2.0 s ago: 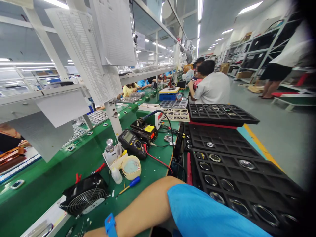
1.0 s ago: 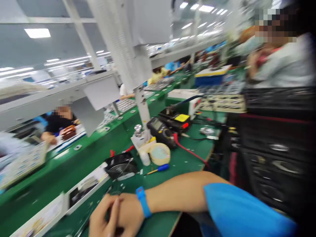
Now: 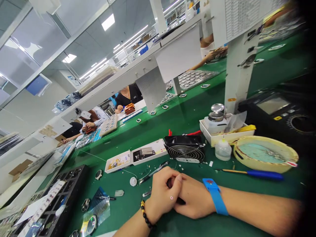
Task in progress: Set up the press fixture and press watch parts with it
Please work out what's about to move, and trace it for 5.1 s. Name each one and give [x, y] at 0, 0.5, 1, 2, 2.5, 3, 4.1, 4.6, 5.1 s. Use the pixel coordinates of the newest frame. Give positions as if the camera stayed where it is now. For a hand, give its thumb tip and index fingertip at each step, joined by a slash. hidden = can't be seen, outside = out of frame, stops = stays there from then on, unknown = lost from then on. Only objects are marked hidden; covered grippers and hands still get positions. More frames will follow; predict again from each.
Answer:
slim metal screwdriver: [147, 194] [147, 194] [148, 193] [151, 191] [138, 194] hidden [135, 202] stops
left hand: [179, 177]/[185, 182] [179, 177]/[184, 182] [165, 168]/[168, 170] [150, 196]/[156, 190] [134, 199]/[139, 194] [148, 185]/[152, 179] [162, 177]/[165, 173] [153, 170]/[155, 162] [145, 161]/[144, 158]
right hand: [174, 202]/[166, 197] [171, 201]/[166, 196] [177, 182]/[173, 181] [226, 201]/[213, 193] [250, 215]/[233, 199] [173, 173]/[168, 170] [175, 171]/[169, 164] [166, 175]/[165, 171] [171, 176]/[172, 175]

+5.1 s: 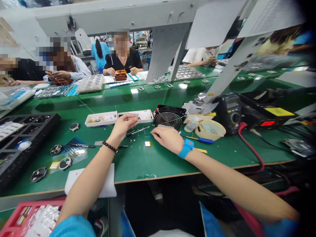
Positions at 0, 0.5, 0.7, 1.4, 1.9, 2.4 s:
left hand: [137, 119]/[136, 116] [124, 115]/[124, 109] [129, 120]/[131, 111] [135, 122]/[136, 120] [122, 116]/[125, 110] [124, 118]/[123, 111]
right hand: [153, 134]/[152, 134] [156, 135]/[152, 136] [156, 134]/[153, 135] [137, 124]/[132, 125] [150, 136]/[146, 134] [191, 153]/[185, 149]

